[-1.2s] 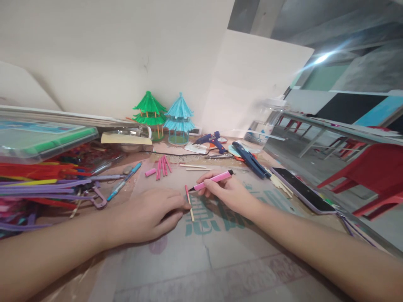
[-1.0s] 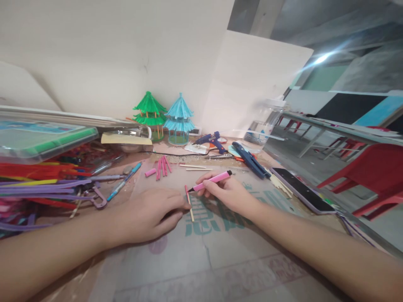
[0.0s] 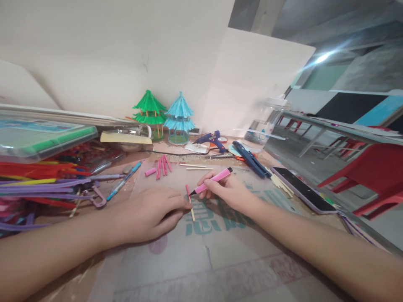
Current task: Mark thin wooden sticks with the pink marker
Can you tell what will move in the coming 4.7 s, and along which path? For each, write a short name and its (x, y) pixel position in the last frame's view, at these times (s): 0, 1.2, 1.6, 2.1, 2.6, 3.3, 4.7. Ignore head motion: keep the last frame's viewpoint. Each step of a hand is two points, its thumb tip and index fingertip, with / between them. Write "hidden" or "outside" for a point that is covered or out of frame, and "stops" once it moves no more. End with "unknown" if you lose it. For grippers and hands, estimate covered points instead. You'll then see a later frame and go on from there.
left hand: (183, 211)/(190, 216) (183, 211)/(190, 215) (183, 212)/(191, 214) (183, 212)/(192, 213) (184, 210)/(192, 213) (184, 211)/(193, 213) (182, 208)/(190, 191)

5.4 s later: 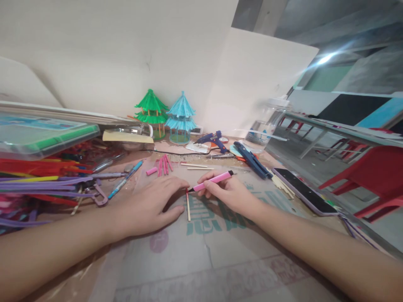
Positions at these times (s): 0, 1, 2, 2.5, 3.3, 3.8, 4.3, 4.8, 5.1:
pink marker: (212, 181) (212, 182) (211, 184) (212, 185) (212, 183) (211, 186) (212, 186) (212, 189) (213, 185)
right hand: (199, 184)/(200, 185) (199, 184)/(201, 187) (198, 185)/(200, 188) (198, 187)/(201, 191) (198, 185)/(200, 188) (198, 186)/(201, 191) (198, 189)/(202, 192) (198, 191)/(202, 196) (198, 188)/(203, 191)

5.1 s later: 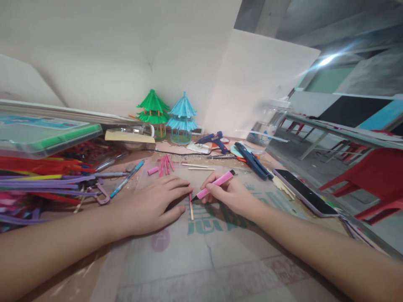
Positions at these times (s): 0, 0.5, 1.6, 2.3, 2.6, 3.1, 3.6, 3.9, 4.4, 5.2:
pink marker: (214, 185) (214, 185) (214, 190) (214, 191) (215, 189) (217, 181) (216, 187) (218, 182) (205, 204) (208, 208)
left hand: (185, 207)/(193, 192) (185, 207)/(193, 192) (186, 207)/(193, 193) (185, 207)/(194, 193) (185, 207)/(192, 192) (185, 207)/(194, 192) (185, 207)/(195, 193) (185, 207)/(193, 194) (185, 207)/(191, 199) (184, 206)/(186, 203)
right hand: (200, 187)/(204, 191) (200, 186)/(204, 190) (199, 191)/(204, 196) (199, 194)/(204, 198) (201, 190)/(204, 196) (202, 183)/(206, 187) (202, 189)/(206, 193) (208, 182)/(201, 185) (194, 222)/(192, 212) (196, 218)/(191, 212)

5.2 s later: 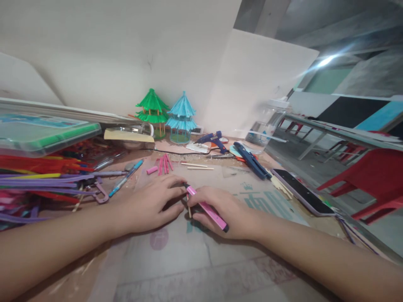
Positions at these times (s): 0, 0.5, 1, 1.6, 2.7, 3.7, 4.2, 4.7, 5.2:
pink marker: (207, 207) (218, 183) (215, 187) (214, 187) (213, 194) (214, 193) stops
left hand: (182, 205)/(184, 202) (182, 206)/(189, 195) stops
right hand: (195, 217)/(189, 211) (206, 179)/(200, 183) (198, 190)/(204, 191) (198, 193)/(204, 193) (196, 198)/(203, 199) (196, 201)/(202, 201) (195, 195)/(202, 197) stops

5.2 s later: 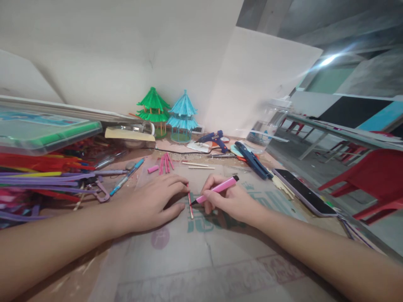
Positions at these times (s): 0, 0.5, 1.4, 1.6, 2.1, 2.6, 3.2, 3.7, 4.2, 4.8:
right hand: (198, 195)/(205, 197) (200, 196)/(206, 198) (200, 201)/(206, 202) (199, 201)/(206, 202) (199, 199)/(206, 199) (198, 195)/(206, 197) (199, 186)/(203, 189) stops

